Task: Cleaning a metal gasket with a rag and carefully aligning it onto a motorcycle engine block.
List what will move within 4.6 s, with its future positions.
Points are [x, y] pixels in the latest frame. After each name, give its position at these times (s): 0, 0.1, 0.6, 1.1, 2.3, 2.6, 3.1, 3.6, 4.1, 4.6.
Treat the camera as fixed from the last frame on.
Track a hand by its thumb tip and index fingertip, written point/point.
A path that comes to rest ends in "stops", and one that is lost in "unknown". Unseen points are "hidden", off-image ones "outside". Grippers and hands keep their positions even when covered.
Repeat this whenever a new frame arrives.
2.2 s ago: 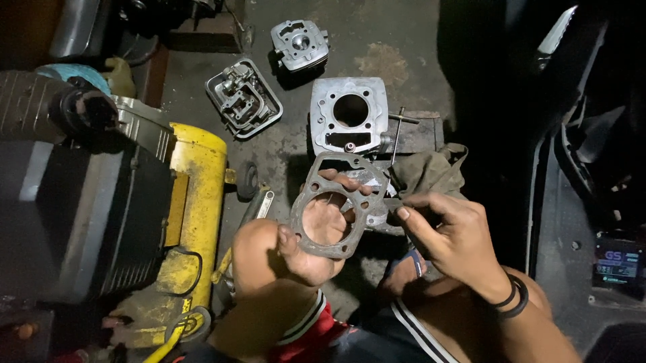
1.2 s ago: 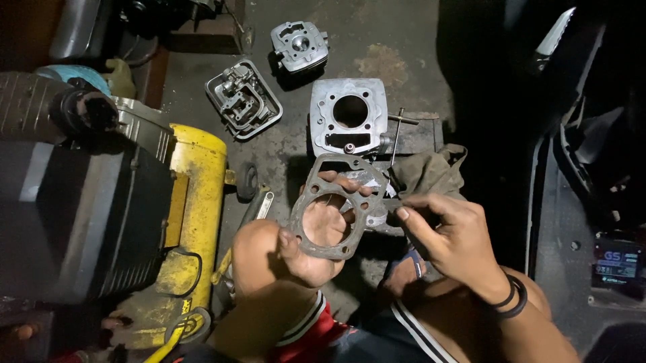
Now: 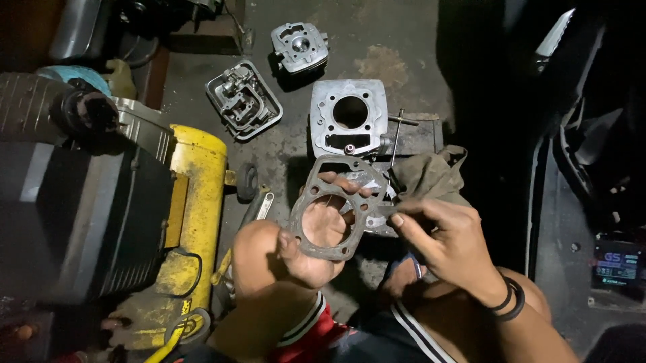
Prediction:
flat metal scraper blade: [395, 211] [400, 206] [400, 206] [397, 208] [389, 215] [386, 216] [386, 217] [385, 217] [387, 213] [382, 222]
right hand: [398, 216]/[395, 213] [403, 211]/[398, 205] [400, 212]/[395, 208] [401, 215]/[398, 209] [391, 223]/[388, 220] [389, 223]/[383, 219] [389, 227]/[385, 223] [388, 226]/[384, 224] [389, 225]/[387, 223] [385, 232]/[379, 227]

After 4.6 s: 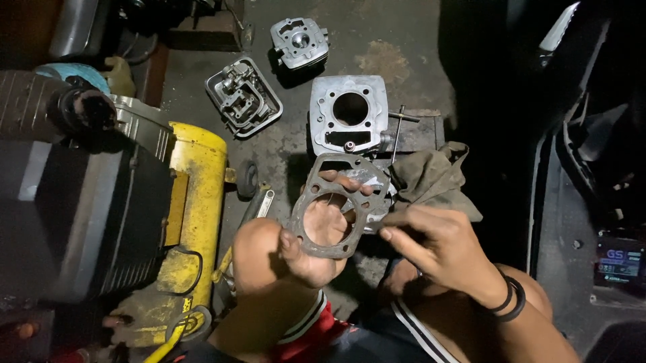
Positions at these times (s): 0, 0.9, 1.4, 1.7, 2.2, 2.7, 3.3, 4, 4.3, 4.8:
metal cylinder gasket: [337, 206] [327, 195] [294, 181] [294, 176] [303, 181] [311, 188] [327, 190] [341, 198] stops
flat metal scraper blade: [384, 224] [369, 248] [438, 161] [406, 167] [412, 173] stops
small thin scraping tool: hidden hidden [358, 226] [358, 226] hidden hidden [391, 188] [384, 192] stops
left hand: [283, 233]/[330, 171] [282, 226]/[317, 162] [245, 203]/[280, 150] [246, 195]/[285, 150] [252, 192]/[292, 150] [253, 217]/[305, 154] [284, 212]/[317, 165] [303, 229]/[336, 166] [304, 230]/[340, 167] [305, 234]/[339, 167]
right hand: [387, 230]/[381, 225] [385, 256]/[383, 251] [441, 175]/[446, 163] [426, 171]/[429, 160] [350, 233]/[346, 223] [351, 224]/[353, 222] [401, 195]/[400, 181] [394, 198]/[388, 188] [393, 201]/[386, 191] [398, 197]/[395, 192]

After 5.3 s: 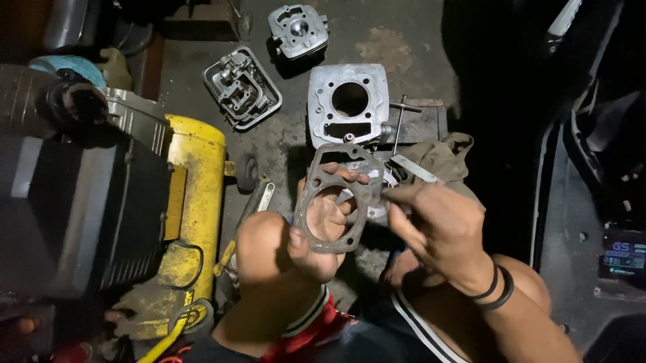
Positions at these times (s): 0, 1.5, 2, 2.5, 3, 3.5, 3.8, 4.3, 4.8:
left hand: [288, 229]/[331, 165] [294, 246]/[336, 169] [303, 252]/[337, 172] [301, 244]/[336, 172] [293, 235]/[337, 164] [282, 226]/[333, 162] [286, 228]/[337, 163] [289, 241]/[341, 169] [292, 240]/[341, 167]
right hand: [390, 203]/[385, 196] [391, 202]/[382, 202] [393, 198]/[389, 197] [395, 196]/[392, 196] [391, 198]/[400, 205] [386, 205]/[385, 203] [392, 199]/[393, 193] [388, 203]/[399, 209] [389, 203]/[392, 202]

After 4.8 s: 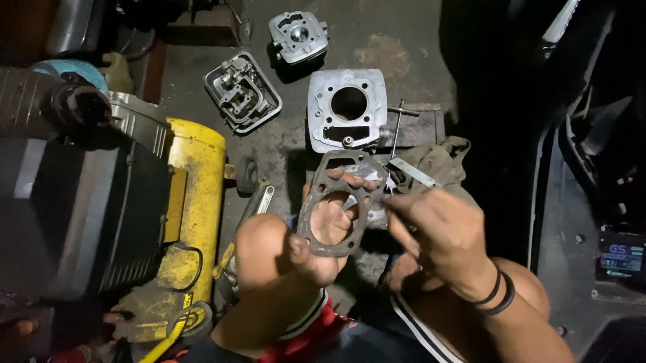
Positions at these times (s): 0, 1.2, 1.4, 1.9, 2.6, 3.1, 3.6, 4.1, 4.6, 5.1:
metal cylinder gasket: [340, 203] [341, 204] [341, 204] [340, 202] [338, 191] stops
small thin scraping tool: [384, 202] [388, 195] [388, 197] [379, 208] [367, 205] [368, 206] [363, 203] [362, 209] [354, 224] [348, 229]
left hand: [292, 241]/[341, 168] [289, 244]/[340, 170] [292, 243]/[341, 171] [290, 232]/[331, 162] [268, 210]/[344, 156] [285, 204]/[349, 162] [278, 196]/[342, 157] [281, 200]/[342, 157] [282, 204]/[340, 156] [287, 211]/[343, 153]
right hand: [389, 205]/[392, 204] [400, 201]/[394, 191] [400, 198]/[393, 195] [387, 209]/[385, 207] [381, 210]/[373, 205] [377, 215]/[376, 209] [377, 211]/[374, 199] [372, 224]/[371, 215] [373, 222]/[372, 210] [359, 239]/[361, 231]

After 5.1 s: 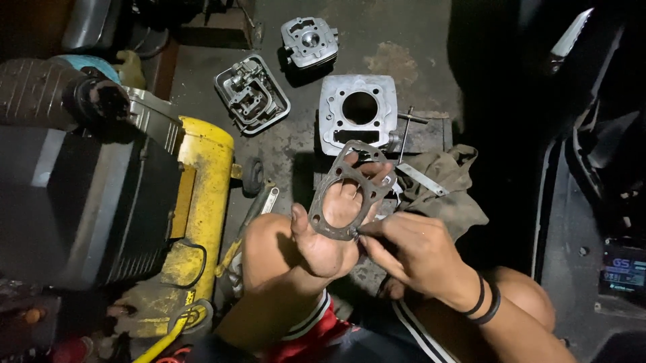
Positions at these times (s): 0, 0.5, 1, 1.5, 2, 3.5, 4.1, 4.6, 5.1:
small thin scraping tool: [356, 232] [357, 230] [366, 217] [370, 209] [371, 205] [363, 228] [379, 203] [377, 205] [376, 211]
left hand: [299, 212]/[355, 156] [306, 208]/[355, 152] [304, 207]/[352, 151] [301, 197]/[344, 149] [300, 203]/[339, 147] [304, 203]/[335, 144] [308, 201]/[337, 142] [306, 202]/[333, 142] [308, 202]/[330, 144]
right hand: [368, 243]/[370, 235] [370, 240]/[370, 232] [374, 229]/[375, 217] [374, 217]/[385, 218] [378, 213]/[388, 215] [369, 232]/[372, 230] [383, 214]/[396, 212] [383, 213]/[396, 213] [385, 217]/[401, 222]

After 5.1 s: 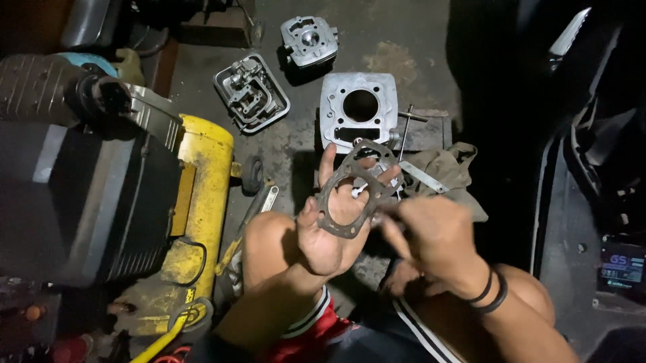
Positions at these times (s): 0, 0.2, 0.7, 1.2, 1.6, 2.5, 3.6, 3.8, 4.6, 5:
small thin scraping tool: [376, 210] [365, 217] [369, 211] [371, 211] [391, 196] [375, 210] [364, 221] [355, 230] [358, 227] [373, 208]
right hand: [385, 216]/[401, 221] [372, 224]/[388, 229] [383, 222]/[387, 213] [381, 218]/[381, 209] [399, 203]/[402, 194] [384, 217]/[385, 212] [373, 227]/[375, 221] [367, 240]/[366, 232] [371, 235]/[371, 225] [385, 217]/[378, 203]

